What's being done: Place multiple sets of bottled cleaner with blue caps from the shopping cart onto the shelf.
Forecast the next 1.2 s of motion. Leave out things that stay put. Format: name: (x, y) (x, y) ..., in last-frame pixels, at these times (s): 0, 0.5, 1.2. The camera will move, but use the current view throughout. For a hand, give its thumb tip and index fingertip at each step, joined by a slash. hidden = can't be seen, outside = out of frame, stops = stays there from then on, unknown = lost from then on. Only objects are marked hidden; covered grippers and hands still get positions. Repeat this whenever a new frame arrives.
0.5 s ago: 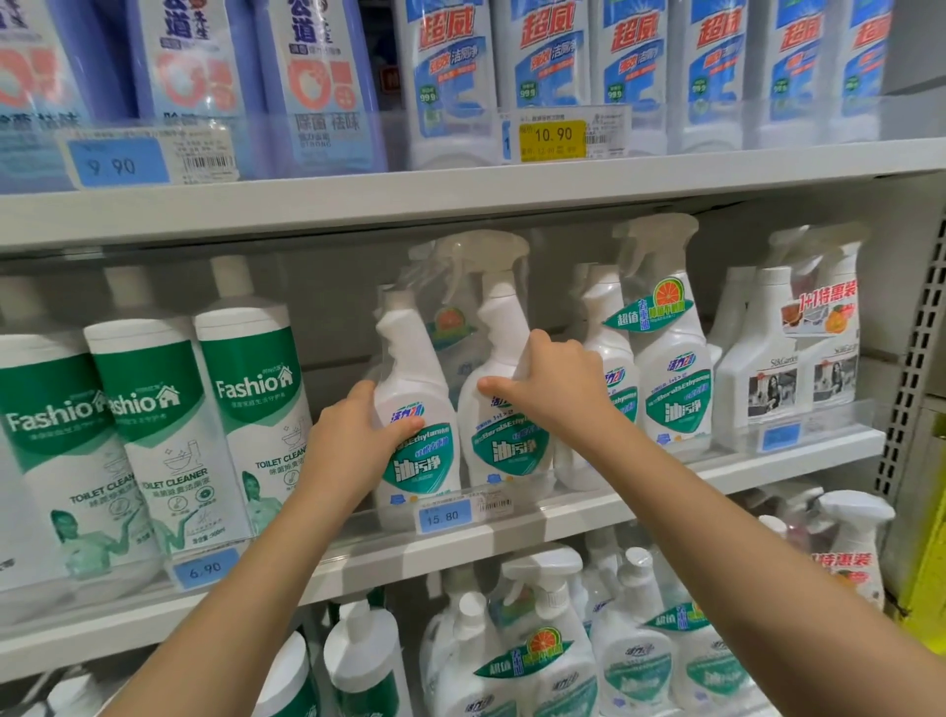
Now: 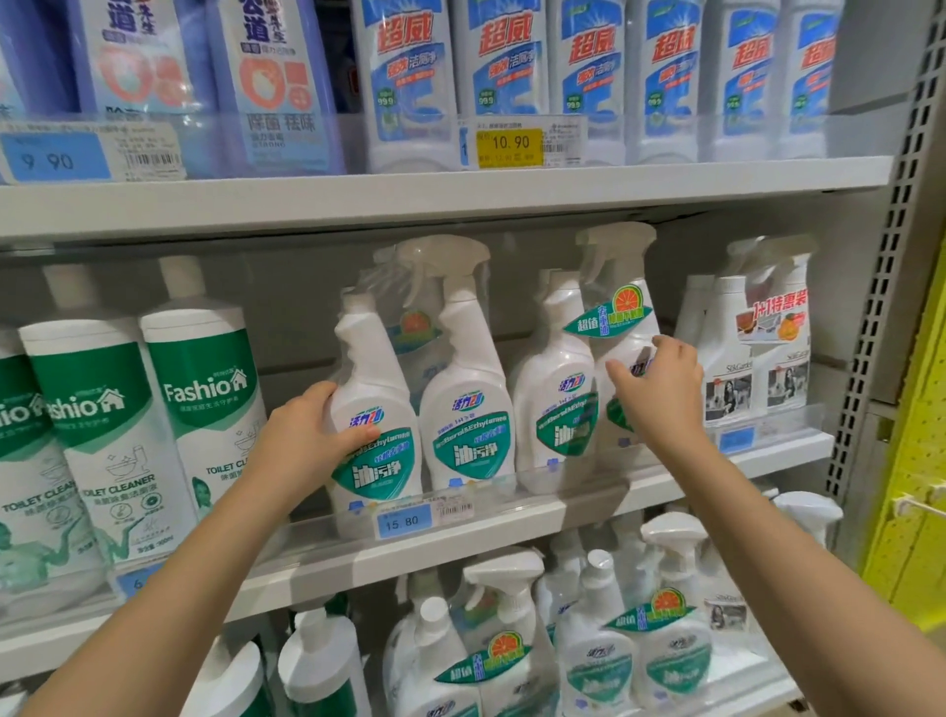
right hand: (610, 358)/(644, 349) (613, 341)/(634, 322) (609, 360)/(637, 341)

